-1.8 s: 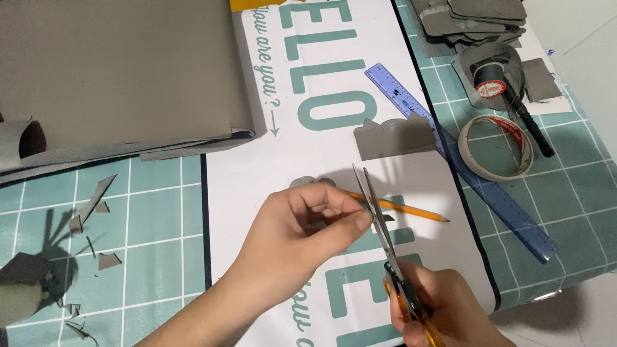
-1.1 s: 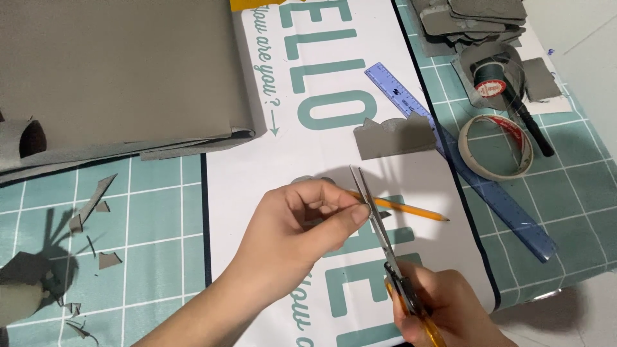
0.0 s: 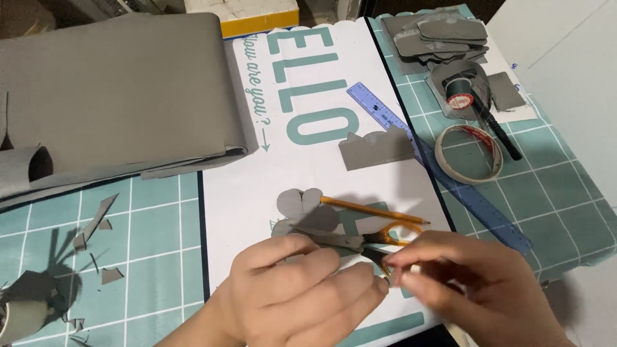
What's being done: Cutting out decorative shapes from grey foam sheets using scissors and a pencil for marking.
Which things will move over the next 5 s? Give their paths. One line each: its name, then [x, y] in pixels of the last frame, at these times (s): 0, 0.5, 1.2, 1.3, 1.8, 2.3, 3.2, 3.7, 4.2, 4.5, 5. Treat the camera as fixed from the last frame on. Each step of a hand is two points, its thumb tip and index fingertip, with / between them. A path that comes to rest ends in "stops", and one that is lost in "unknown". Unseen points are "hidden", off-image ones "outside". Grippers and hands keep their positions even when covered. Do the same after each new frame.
orange-handled scissors: [364, 246] [364, 246] [364, 246] [364, 246] [364, 246] [364, 246] [370, 248] [405, 245] [386, 273] stops
tiny grey foam circle: [390, 275] [388, 273] [382, 270] [383, 272] [380, 272] [378, 270] [367, 231] stops
left hand: [370, 278]/[378, 282] [368, 282]/[379, 257] [378, 276]/[377, 259] [378, 278]/[377, 260] [379, 278]/[377, 261] [382, 282]/[374, 260] [362, 230]/[364, 235] [359, 228]/[363, 230] [358, 228]/[354, 232] [356, 229]/[353, 232] [357, 233]/[356, 235]
right hand: [403, 275]/[390, 263] [397, 273]/[391, 284] [399, 270]/[387, 272] [396, 272]/[386, 271] [391, 273]/[384, 274] [390, 271]/[386, 276] [407, 273]/[402, 237] [434, 274]/[429, 248] [380, 316]/[385, 311] [379, 311]/[386, 312] [373, 308]/[380, 314]

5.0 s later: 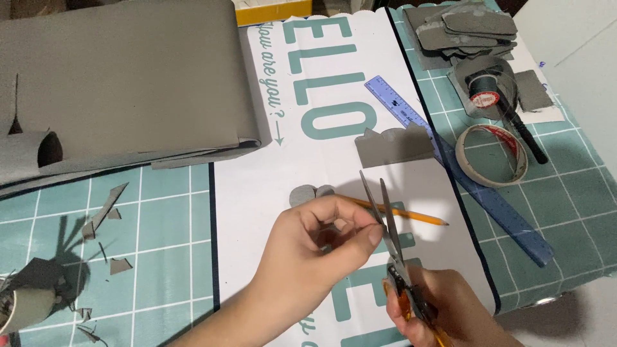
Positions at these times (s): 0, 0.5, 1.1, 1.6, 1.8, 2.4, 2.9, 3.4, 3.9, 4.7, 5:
orange-handled scissors: [401, 275] [400, 273] [406, 279] [413, 282] [424, 257] [383, 244] stops
tiny grey foam circle: [384, 228] [383, 227] [385, 232] [385, 238] [389, 239] [394, 244] [401, 200] [385, 144] [383, 146] [379, 148] [381, 139]
left hand: [377, 233]/[376, 235] [377, 233]/[374, 234] [379, 237]/[374, 241] [377, 243]/[370, 248] [379, 240]/[377, 244] [382, 239]/[380, 244] [371, 217]/[374, 217] [347, 191]/[363, 206] [326, 175]/[343, 189] [311, 166]/[328, 185] [312, 167]/[329, 187]
right hand: [386, 310]/[393, 316] [384, 311]/[393, 318] [398, 311]/[412, 322] [410, 317]/[431, 325] [414, 293]/[448, 290] [407, 258]/[397, 246] [399, 205]/[393, 208] [388, 148]/[389, 153] [410, 134]/[412, 136] [384, 150]/[385, 151] [382, 143]/[382, 147]

